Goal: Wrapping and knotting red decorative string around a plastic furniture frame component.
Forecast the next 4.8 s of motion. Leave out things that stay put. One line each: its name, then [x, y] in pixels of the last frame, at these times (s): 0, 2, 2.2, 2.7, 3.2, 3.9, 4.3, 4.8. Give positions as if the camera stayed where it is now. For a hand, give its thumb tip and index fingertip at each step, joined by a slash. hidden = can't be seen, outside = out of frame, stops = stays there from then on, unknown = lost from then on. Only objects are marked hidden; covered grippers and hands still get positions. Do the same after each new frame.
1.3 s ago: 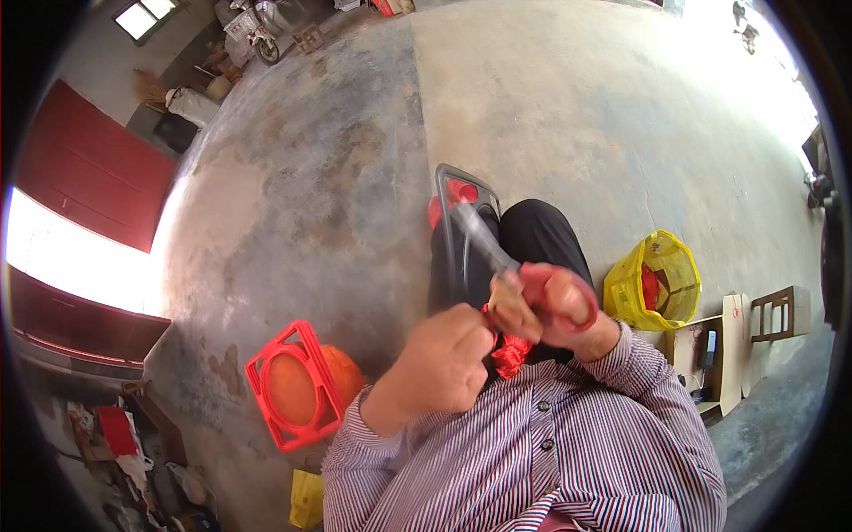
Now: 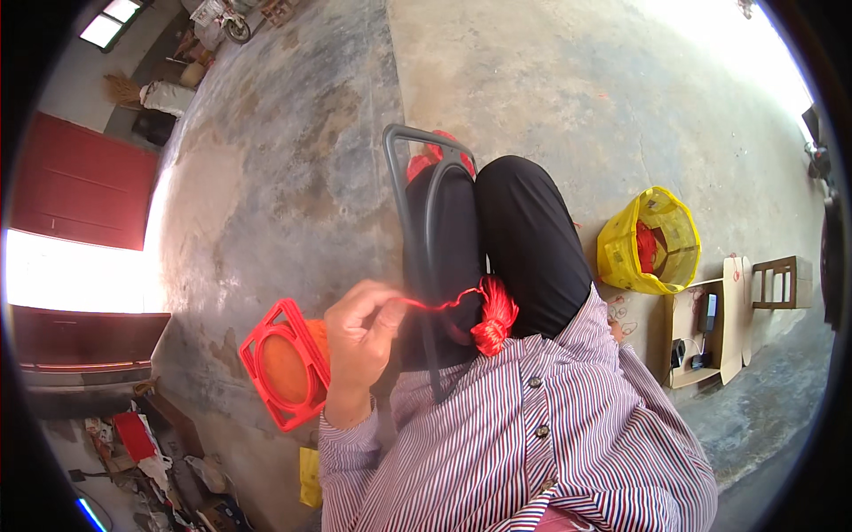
dark gray plastic frame with ring: [437, 253] [432, 237] [427, 233] [425, 244] [425, 235] stops
left hand: [403, 302]/[404, 304] [415, 263]/[417, 247] [414, 248]/[407, 247] [412, 252]/[406, 246] [417, 250]/[418, 246] [420, 257]/[417, 249] [424, 252]/[426, 250] [418, 243]/[421, 243]
right hand: [588, 307]/[593, 309] [437, 262]/[433, 263] [430, 269]/[425, 267] [443, 247]/[446, 239] [427, 259]/[431, 246] [421, 230]/[428, 237] [420, 233]/[431, 238] [428, 224]/[432, 226]

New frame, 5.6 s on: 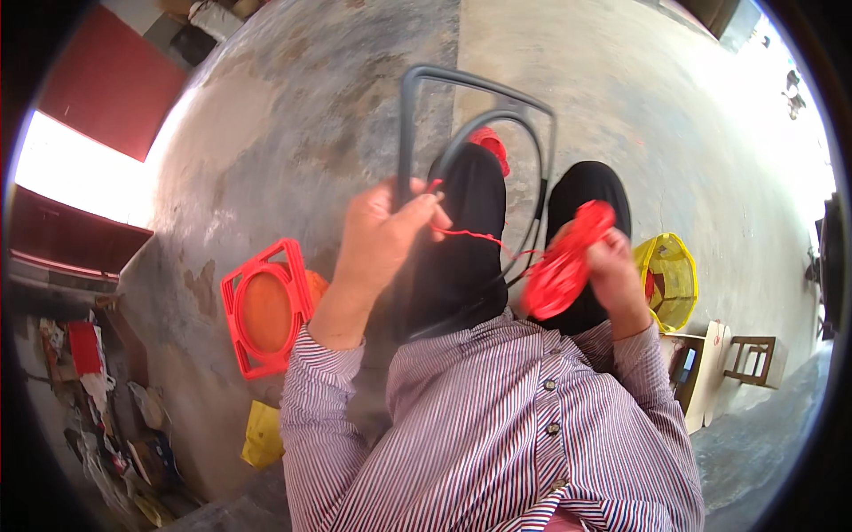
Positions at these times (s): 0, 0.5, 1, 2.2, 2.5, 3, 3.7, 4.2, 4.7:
dark gray plastic frame with ring: [477, 213] [531, 207] [530, 214] [513, 233] [511, 231] [539, 226] [541, 235] [535, 239] [519, 235]
bundle of red string: [567, 261] [540, 242] [521, 207] [651, 242] [580, 222] [554, 225] [549, 194] [640, 254] [662, 272]
left hand: [432, 197]/[436, 196] [507, 241]/[502, 225] [501, 244]/[516, 207] [459, 230]/[460, 225] [459, 239]/[462, 224] [497, 262]/[483, 176] [489, 266]/[505, 237] [479, 248]/[482, 234] [468, 234]/[463, 219]
right hand: [591, 245]/[571, 231] [588, 231]/[563, 190] [588, 187]/[564, 186] [670, 244]/[637, 236] [573, 232]/[560, 209] [534, 206]/[511, 213] [562, 172]/[536, 172] [640, 235]/[598, 231] [682, 241]/[638, 233]

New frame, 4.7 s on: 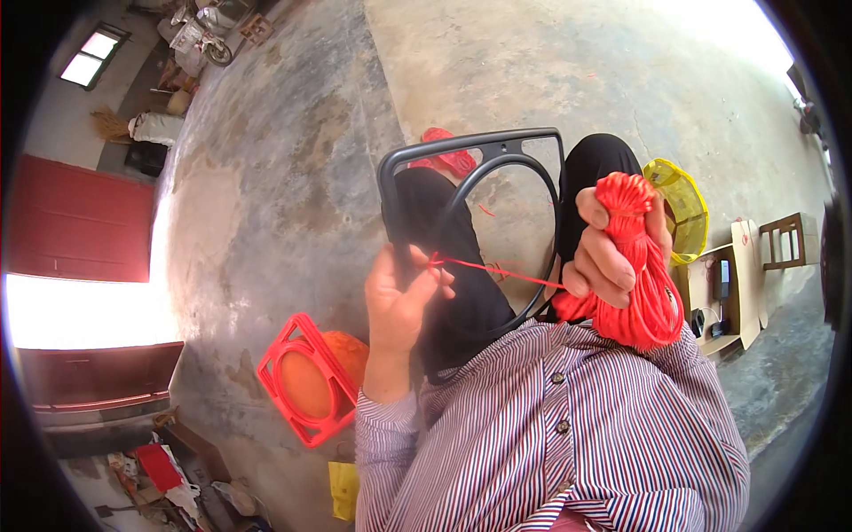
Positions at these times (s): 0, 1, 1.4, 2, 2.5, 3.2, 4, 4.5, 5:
dark gray plastic frame with ring: [486, 246] [494, 241] [495, 241] [495, 241] [493, 242] [497, 238] [497, 243] [507, 240] [486, 246]
bundle of red string: [631, 261] [502, 259] [496, 258] [490, 260] [503, 252] [516, 288] [485, 248] [480, 245] [601, 236]
left hand: [434, 268]/[425, 254] [447, 274]/[445, 260] [450, 277]/[452, 261] [461, 275]/[453, 262] [457, 270]/[446, 260] [457, 264]/[444, 258] [464, 259]/[451, 206] [474, 285]/[447, 215] [430, 267]/[436, 266]
right hand: [659, 187]/[602, 204] [475, 259]/[474, 245] [460, 262]/[470, 254] [452, 260]/[469, 256] [488, 259]/[495, 250] [488, 313]/[489, 280] [467, 216]/[469, 189] [466, 192]/[445, 204] [647, 188]/[591, 206]

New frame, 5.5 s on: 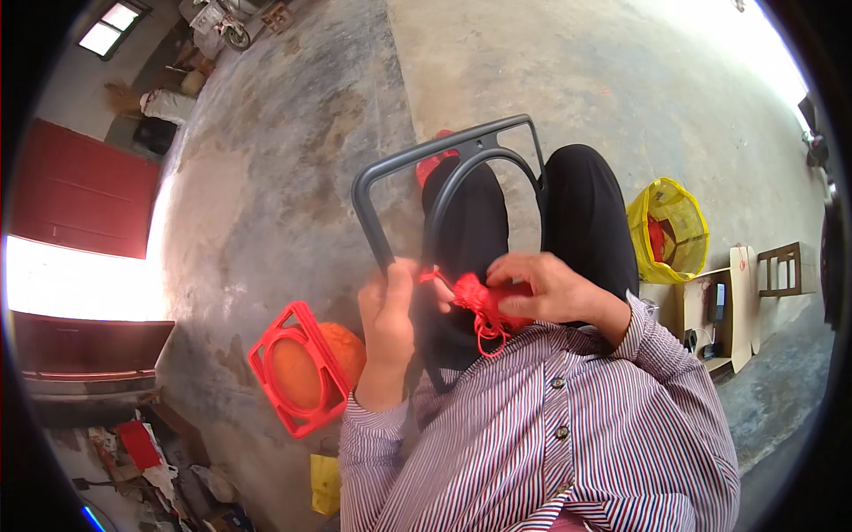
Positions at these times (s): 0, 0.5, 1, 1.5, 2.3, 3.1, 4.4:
bundle of red string: [490, 306] [502, 303] [514, 300] [525, 297] [511, 300] [469, 265] [593, 194]
left hand: [395, 263]/[423, 273] [398, 270]/[441, 285] [394, 271]/[435, 283] [414, 280]/[423, 282] [410, 278]/[414, 280] [452, 274]/[436, 230] [418, 263]/[420, 267]
right hand: [504, 295]/[497, 273] [451, 286]/[449, 268] [442, 280]/[445, 264] [453, 270]/[455, 267] [516, 302]/[503, 282] [454, 219]/[452, 222] [609, 151]/[585, 157]

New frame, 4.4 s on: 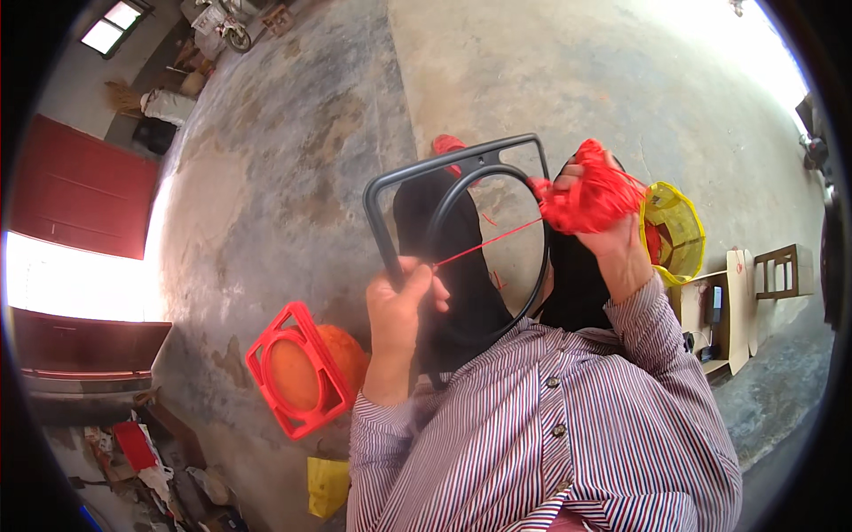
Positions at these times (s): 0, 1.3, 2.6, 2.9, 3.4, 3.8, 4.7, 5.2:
bundle of red string: [590, 197] [515, 243] [503, 262] [570, 233] [573, 224] [571, 227] [482, 281] [491, 290]
left hand: [419, 264]/[421, 269] [452, 279]/[445, 280] [436, 270]/[434, 278] [410, 269]/[419, 277] [385, 274]/[408, 271] [386, 280]/[411, 269] [410, 291]/[422, 275] [418, 278]/[422, 270]
right hand: [605, 155]/[582, 161] [542, 190]/[506, 202] [482, 256]/[492, 224] [596, 175]/[580, 173] [589, 161]/[585, 181] [586, 167]/[579, 186] [450, 285]/[455, 255] [459, 298]/[463, 267]

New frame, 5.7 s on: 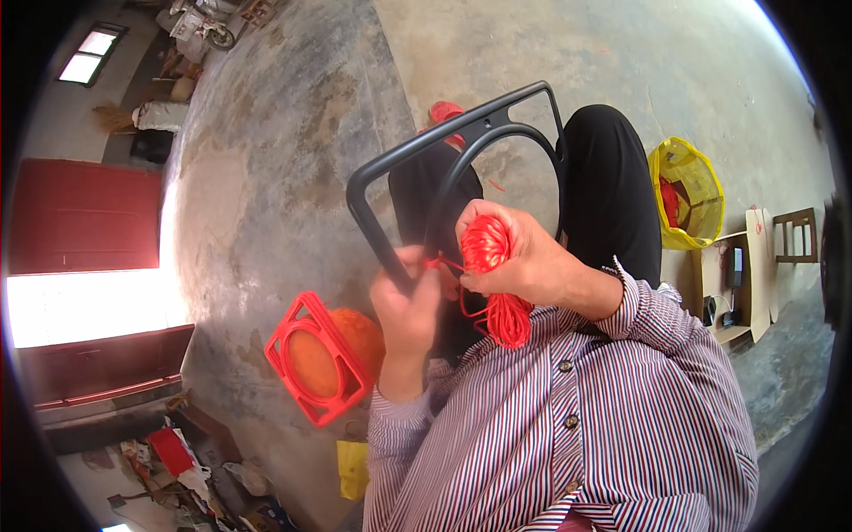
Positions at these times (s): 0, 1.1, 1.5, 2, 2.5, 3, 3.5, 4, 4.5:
dark gray plastic frame with ring: [482, 221] [460, 220] [457, 223] [454, 224] [455, 219] [461, 219] [456, 218] [466, 220] [480, 220]
bundle of red string: [497, 279] [539, 237] [533, 241] [533, 243] [536, 236] [539, 235] [552, 221] [569, 205] [469, 256]
left hand: [436, 267]/[433, 253] [390, 253]/[396, 254] [388, 253]/[389, 253] [383, 255]/[386, 255] [385, 259]/[387, 259] [390, 269]/[393, 263] [374, 266]/[398, 240] [377, 257]/[410, 242] [400, 257]/[399, 221]
right hand: [468, 285]/[464, 253] [525, 188]/[526, 195] [519, 196]/[519, 204] [521, 197]/[519, 205] [526, 191]/[526, 197] [530, 190]/[523, 194] [548, 172]/[546, 179] [568, 155]/[567, 164] [442, 265]/[446, 226]

